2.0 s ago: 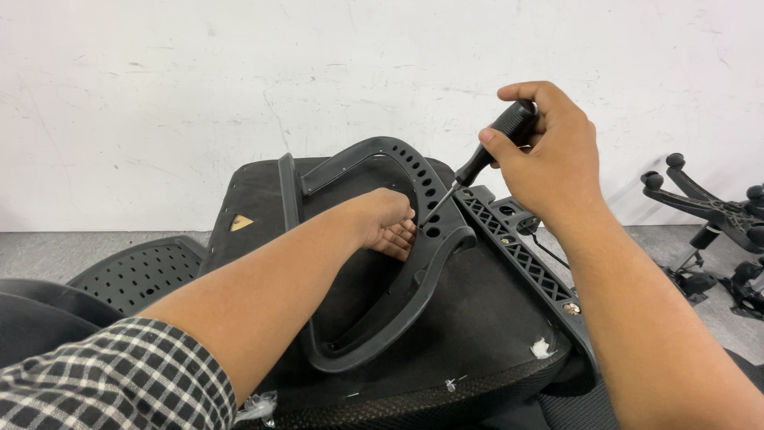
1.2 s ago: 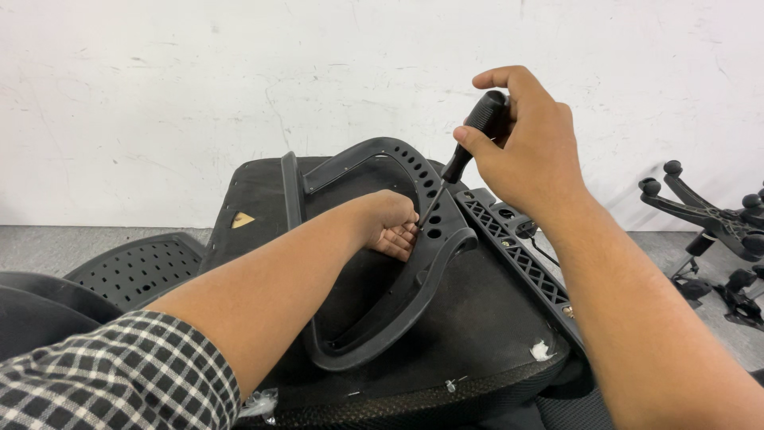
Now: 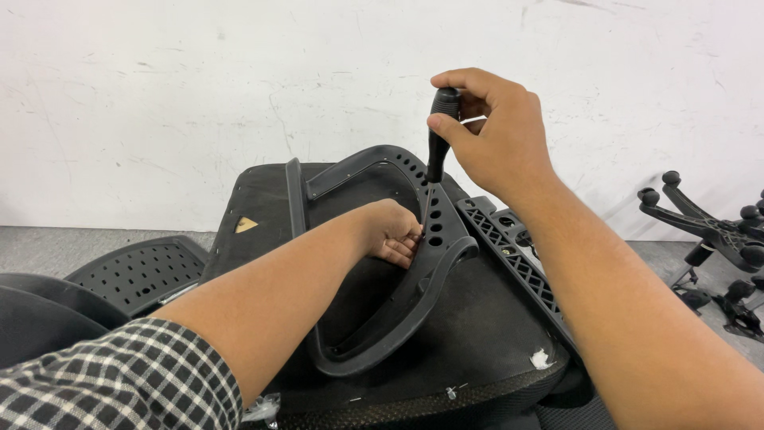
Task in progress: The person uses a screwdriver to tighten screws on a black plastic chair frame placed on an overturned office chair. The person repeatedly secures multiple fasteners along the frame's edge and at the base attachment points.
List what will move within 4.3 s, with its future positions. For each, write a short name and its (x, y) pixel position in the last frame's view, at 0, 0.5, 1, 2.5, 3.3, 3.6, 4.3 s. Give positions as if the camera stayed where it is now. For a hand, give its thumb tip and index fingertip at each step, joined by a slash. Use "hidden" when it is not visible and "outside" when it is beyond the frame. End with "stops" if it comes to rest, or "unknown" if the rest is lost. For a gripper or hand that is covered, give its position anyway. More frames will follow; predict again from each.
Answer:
left hand: (421, 227)/(426, 244) (422, 226)/(426, 244) (424, 227)/(427, 246) (438, 262)/(428, 245) stops
right hand: (434, 119)/(434, 85) (437, 121)/(429, 84) (448, 115)/(434, 92) (456, 116)/(452, 87) (445, 120)/(443, 81) (434, 132)/(439, 98) (451, 120)/(440, 86)

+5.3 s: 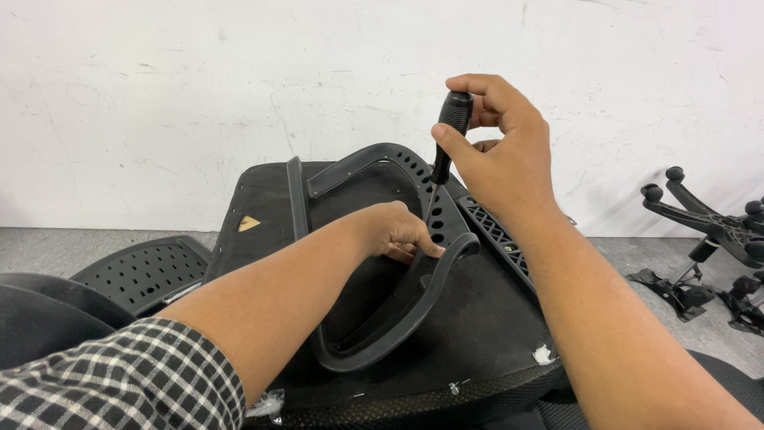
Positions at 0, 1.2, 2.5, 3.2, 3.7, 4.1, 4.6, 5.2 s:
black-handled screwdriver: (443, 160) (518, 150) (623, 225) (623, 214) (617, 216) (611, 224) (598, 226) (661, 231)
small black screw: hidden hidden (534, 214) (527, 202) (521, 203) (513, 208) (510, 207) (551, 218)
left hand: (443, 254)/(431, 245) (427, 237)/(417, 221) (527, 210)/(526, 208) (518, 199)/(520, 195) (514, 207)/(515, 200) (504, 214)/(505, 205) (504, 210)/(504, 202) (512, 247)/(497, 237)
right hand: (444, 132)/(448, 95) (556, 109)/(578, 84) (693, 221)/(687, 221) (696, 212)/(689, 214) (699, 206)/(701, 221) (687, 203)/(663, 220) (637, 233)/(655, 218) (703, 232)/(742, 221)

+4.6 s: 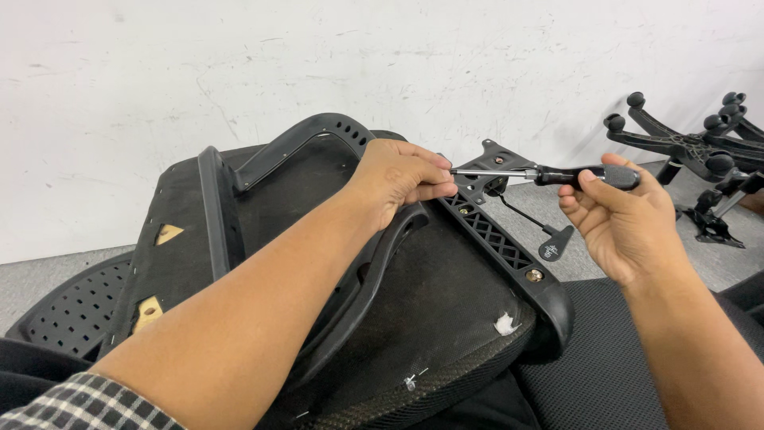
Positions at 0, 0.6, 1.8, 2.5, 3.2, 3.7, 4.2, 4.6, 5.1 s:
black-handled screwdriver: (552, 176) (615, 170) (635, 257) (630, 257) (617, 247) (608, 246) (612, 247) stops
small black screw: (454, 171) (505, 175) (570, 297) stops
left hand: (447, 175)/(449, 167) (465, 213)/(449, 205) (549, 273)/(520, 274) stops
right hand: (590, 177)/(607, 157) (656, 164)/(694, 146) (643, 245)/(685, 218) (633, 247)/(676, 214) (635, 221)/(645, 187) (618, 222)/(628, 188) (623, 216)/(636, 188) (628, 220)/(636, 190) (633, 225)/(645, 196)

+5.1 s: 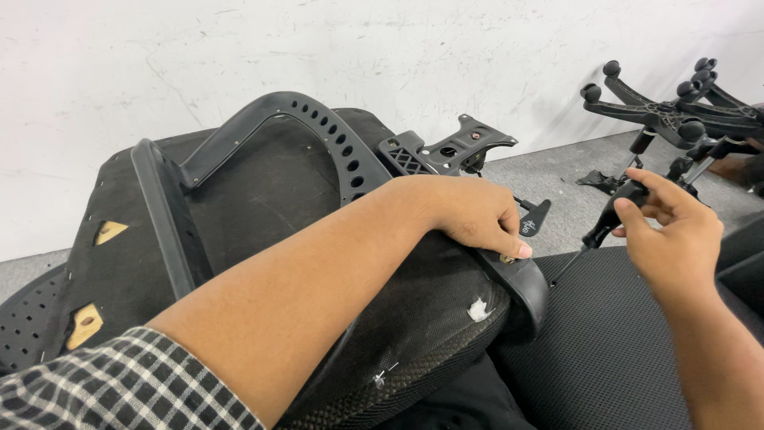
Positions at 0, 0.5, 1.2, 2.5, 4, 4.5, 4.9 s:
black-handled screwdriver: (598, 232) (590, 234) (581, 231) (587, 231) (577, 234) stops
right hand: (617, 205)/(630, 174) (603, 210)/(612, 180) (595, 215)/(600, 178) (604, 205)/(608, 166) (585, 215)/(587, 176) (576, 214)/(581, 181) (579, 208)/(585, 171)

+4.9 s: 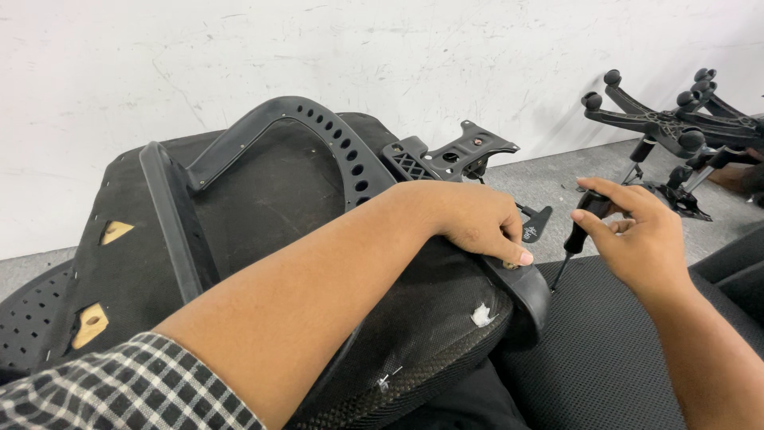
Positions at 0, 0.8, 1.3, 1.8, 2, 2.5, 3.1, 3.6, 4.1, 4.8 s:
right hand: (578, 216)/(583, 181) (595, 213)/(601, 178) (588, 216)/(595, 185) (581, 218)/(589, 193) (589, 211)/(592, 184) (583, 212)/(587, 185) (600, 208)/(602, 185) (583, 215)/(591, 196) (607, 213)/(601, 193) (600, 214)/(604, 186)

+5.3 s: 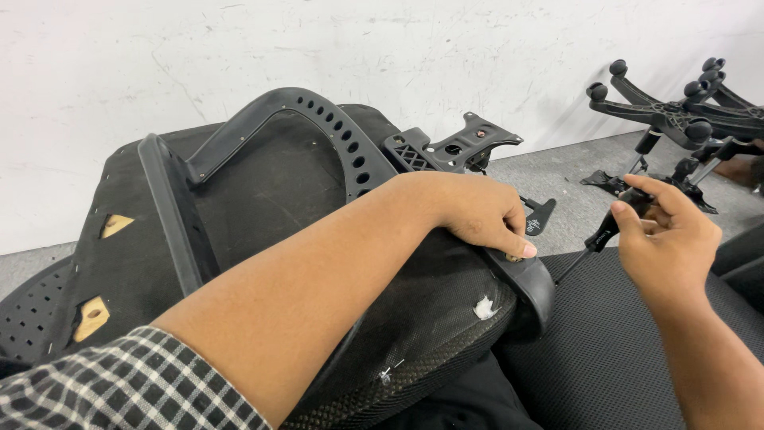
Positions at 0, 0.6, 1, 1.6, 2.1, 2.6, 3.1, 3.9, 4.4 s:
black-handled screwdriver: (602, 235) (611, 227) (615, 220) (632, 238) (622, 334) (618, 345) (616, 345) (606, 294) (589, 142)
left hand: (531, 258)/(507, 256) (532, 258)/(508, 258) (530, 260)/(505, 257) (530, 259)/(507, 256) (532, 261)/(508, 255) (532, 262)/(507, 259) (531, 261)/(506, 258) (525, 200)/(497, 196) (403, 91)/(385, 134)
right hand: (620, 210)/(633, 184) (636, 194)/(651, 173) (642, 193)/(656, 172) (661, 187)/(668, 177) (568, 298)/(553, 274) (568, 300)/(561, 284) (569, 302)/(560, 285) (586, 230)/(577, 230) (691, 53)/(651, 75)

